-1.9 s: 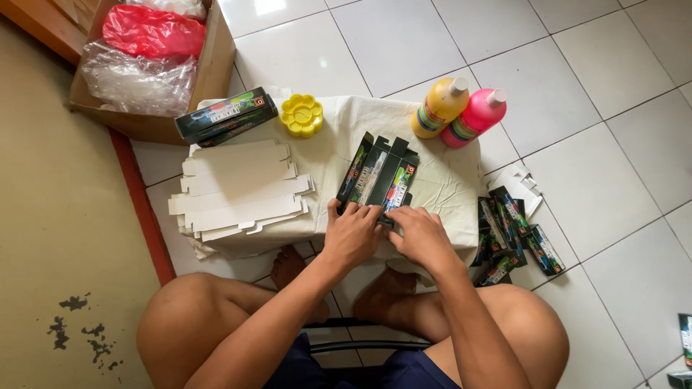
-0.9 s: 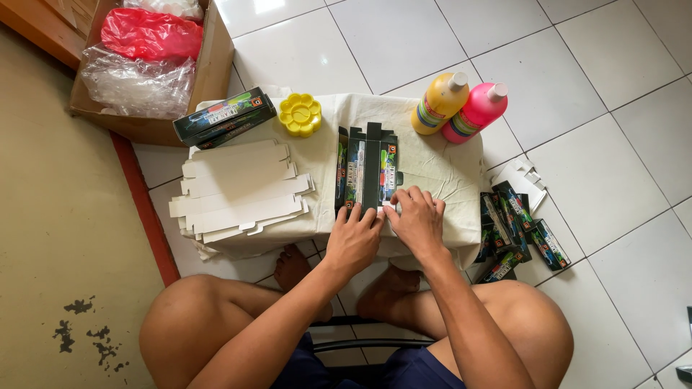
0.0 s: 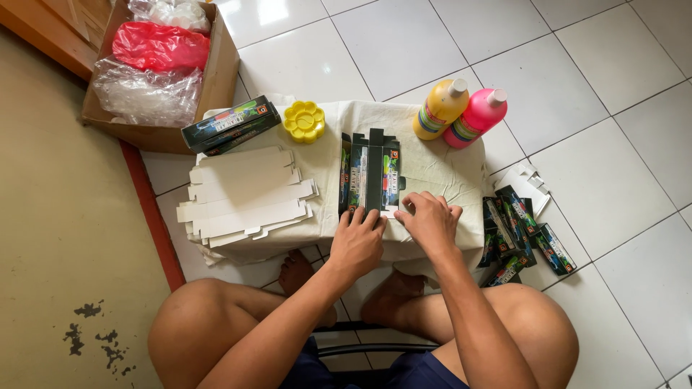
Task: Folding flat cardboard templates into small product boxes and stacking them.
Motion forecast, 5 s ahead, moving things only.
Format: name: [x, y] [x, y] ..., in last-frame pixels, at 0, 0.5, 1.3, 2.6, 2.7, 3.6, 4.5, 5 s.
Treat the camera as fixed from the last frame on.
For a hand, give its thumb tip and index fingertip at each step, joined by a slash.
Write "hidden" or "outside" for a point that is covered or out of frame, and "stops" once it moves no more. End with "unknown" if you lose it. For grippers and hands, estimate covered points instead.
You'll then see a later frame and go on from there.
right hand: [396, 214]/[404, 206] [390, 215]/[397, 206] [395, 215]/[406, 196] [392, 216]/[403, 193] [399, 215]/[410, 188] [393, 215]/[403, 193] [392, 216]/[393, 201] [394, 218]/[394, 208]

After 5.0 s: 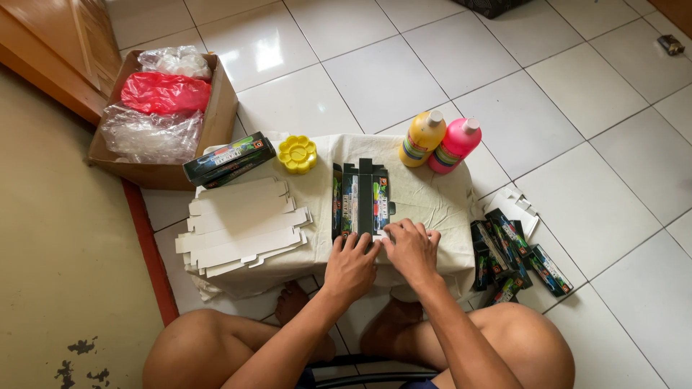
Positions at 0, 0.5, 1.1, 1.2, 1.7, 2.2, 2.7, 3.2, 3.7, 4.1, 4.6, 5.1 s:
black printed cardboard box template: [361, 205] [360, 205] [362, 205] [361, 204] [361, 204] [361, 204] [362, 204] [362, 210] [367, 236] [367, 246] [366, 246] [369, 256]
left hand: [372, 268]/[376, 245] [375, 268]/[376, 246] [374, 269]/[377, 245] [374, 270]/[377, 244] [375, 267]/[378, 245] [375, 264]/[378, 244] [374, 270]/[378, 245] [377, 279]/[378, 251] [378, 285]/[374, 276] [374, 272]/[380, 246] [385, 255]/[376, 227] [377, 254]/[374, 225]
right hand: [385, 240]/[385, 231] [388, 252]/[381, 250] [388, 264]/[385, 246] [388, 260]/[388, 248] [387, 264]/[385, 246] [384, 266]/[385, 248] [382, 268]/[385, 244] [387, 259]/[385, 243] [391, 227]/[399, 203] [388, 230]/[396, 205] [385, 239]/[388, 219] [382, 239]/[382, 219]

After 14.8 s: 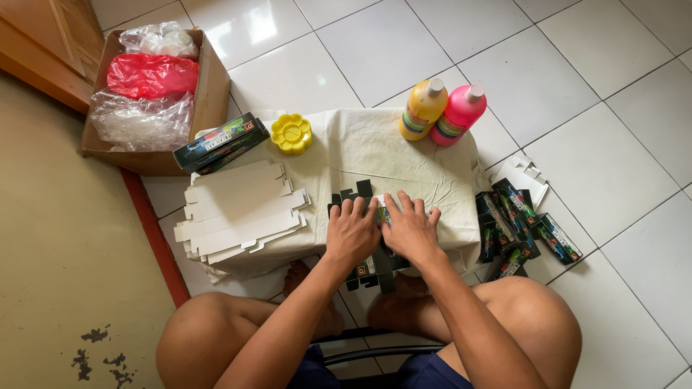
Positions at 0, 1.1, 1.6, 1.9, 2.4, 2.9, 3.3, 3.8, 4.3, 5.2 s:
left hand: [376, 226]/[375, 200] [376, 225]/[374, 202] [375, 221]/[374, 198] [373, 217]/[374, 198] [369, 220]/[365, 167] [367, 225]/[367, 202] [367, 233]/[370, 214] [369, 234]/[369, 223] stops
right hand: [385, 224]/[386, 199] [383, 223]/[384, 198] [385, 223]/[384, 200] [380, 223]/[381, 198] [378, 223]/[381, 203] [378, 224]/[381, 200] [378, 227]/[374, 199] stops

